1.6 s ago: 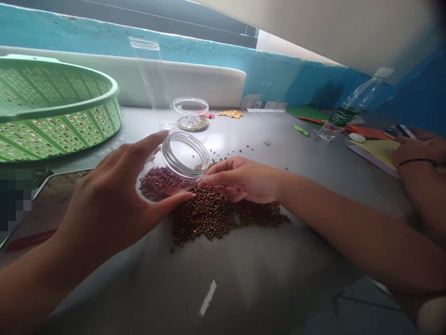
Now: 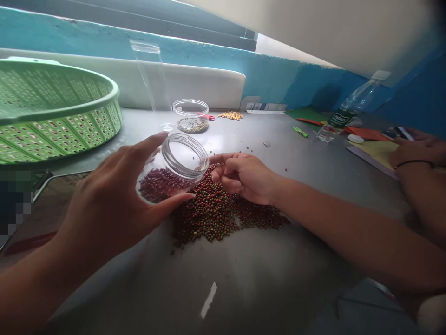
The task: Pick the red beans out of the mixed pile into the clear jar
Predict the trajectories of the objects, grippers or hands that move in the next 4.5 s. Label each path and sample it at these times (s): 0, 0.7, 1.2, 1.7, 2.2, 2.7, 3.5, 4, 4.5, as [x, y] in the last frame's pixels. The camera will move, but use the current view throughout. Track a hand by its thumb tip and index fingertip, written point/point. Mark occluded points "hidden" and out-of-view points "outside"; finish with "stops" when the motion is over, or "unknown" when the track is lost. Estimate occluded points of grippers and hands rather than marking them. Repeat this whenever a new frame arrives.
clear plastic jar: [173, 170] [173, 172] [175, 172] [192, 178] [167, 166] [169, 169] stops
left hand: [186, 192]/[162, 136] [186, 193]/[165, 138] [186, 193]/[167, 138] [200, 195]/[192, 141] [182, 188]/[153, 127] [184, 190]/[159, 134] stops
right hand: [226, 175]/[207, 163] [226, 172]/[209, 158] [226, 146]/[211, 147] [261, 118]/[208, 99] [223, 210]/[211, 200] [214, 197]/[203, 196] [219, 190]/[202, 187] [221, 194]/[199, 187] [221, 196]/[195, 186]

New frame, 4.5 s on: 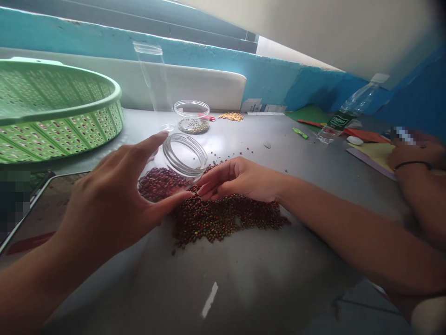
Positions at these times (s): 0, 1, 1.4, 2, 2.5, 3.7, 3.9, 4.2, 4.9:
clear plastic jar: [172, 169] [178, 174] [184, 178] [173, 172] [180, 178] [171, 169] stops
left hand: [185, 191]/[163, 136] [184, 193]/[178, 143] [191, 197]/[180, 144] [186, 193]/[167, 137] [190, 197]/[176, 142] [184, 191]/[163, 133] [183, 190]/[164, 134] stops
right hand: [222, 197]/[196, 187] [220, 163]/[208, 141] [223, 157]/[201, 128] [216, 176]/[202, 161] [218, 159]/[216, 140] [221, 198]/[212, 191] [219, 198]/[211, 195] [215, 189]/[207, 189] [217, 190]/[202, 182]

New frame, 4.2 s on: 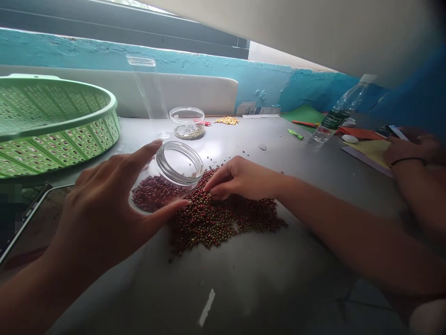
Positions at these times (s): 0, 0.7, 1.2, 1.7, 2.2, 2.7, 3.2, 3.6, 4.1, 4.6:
clear plastic jar: [167, 179] [168, 180] [169, 180] [172, 181] [174, 183] [181, 191] [160, 173] [164, 177] stops
left hand: [180, 198]/[158, 144] [181, 198]/[160, 146] [183, 199]/[161, 147] [181, 198]/[169, 149] [186, 201]/[170, 150] [192, 210]/[177, 152] [179, 193]/[145, 138] [181, 196]/[154, 142] [181, 197]/[157, 144] [181, 197]/[158, 145]
right hand: [211, 195]/[203, 195] [213, 196]/[198, 188] [213, 196]/[199, 190] [217, 149]/[210, 154] [218, 135]/[185, 132] [225, 128]/[187, 106] [211, 208]/[204, 199] [209, 192]/[201, 192] [209, 186]/[201, 185] [218, 195]/[196, 184]

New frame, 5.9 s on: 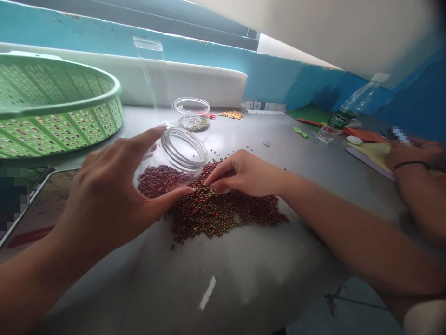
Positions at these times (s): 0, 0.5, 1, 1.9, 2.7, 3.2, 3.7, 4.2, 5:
clear plastic jar: [171, 165] [172, 166] [173, 166] [174, 168] [186, 174] [164, 160] [168, 163] stops
left hand: [187, 188]/[162, 129] [189, 189]/[164, 130] [187, 188]/[165, 132] [188, 189]/[170, 135] [198, 191]/[187, 140] [183, 182]/[151, 123] [187, 187]/[159, 127] [186, 187]/[160, 128] [184, 185]/[161, 131]
right hand: [214, 189]/[204, 189] [214, 174]/[205, 178] [215, 182]/[204, 178] [217, 177]/[207, 174] [234, 113]/[194, 103] [217, 186]/[208, 177] [210, 186]/[202, 187] [216, 175]/[203, 175] [208, 180]/[202, 174]

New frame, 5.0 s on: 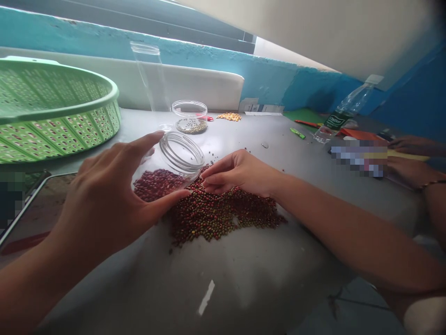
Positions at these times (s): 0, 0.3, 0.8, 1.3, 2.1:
clear plastic jar: [168, 168] [169, 169] [173, 173] [173, 174] [181, 184]
left hand: [182, 189]/[159, 135] [183, 189]/[163, 136] [184, 192]/[169, 140] [184, 193]/[169, 140] [188, 202]/[181, 151]
right hand: [206, 183]/[200, 177] [206, 180]/[201, 175] [208, 175]/[202, 164] [212, 162]/[212, 154] [192, 179]/[187, 179]

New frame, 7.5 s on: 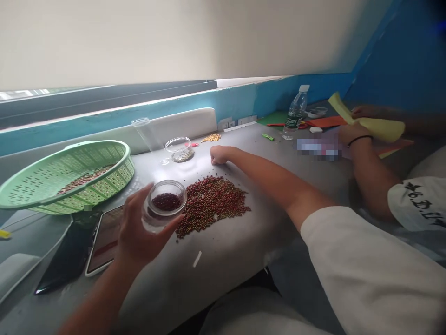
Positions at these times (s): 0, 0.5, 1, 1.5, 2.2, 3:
clear plastic jar: [164, 206] [183, 173] [177, 178] [182, 179] stops
left hand: [179, 215]/[149, 184] [194, 185]/[177, 157] [188, 187]/[168, 162] [192, 189]/[174, 163] stops
right hand: [209, 164]/[209, 160] [192, 166]/[189, 169] [214, 163]/[218, 161] [203, 170]/[202, 170] [208, 195]/[205, 196] [211, 191]/[202, 188]

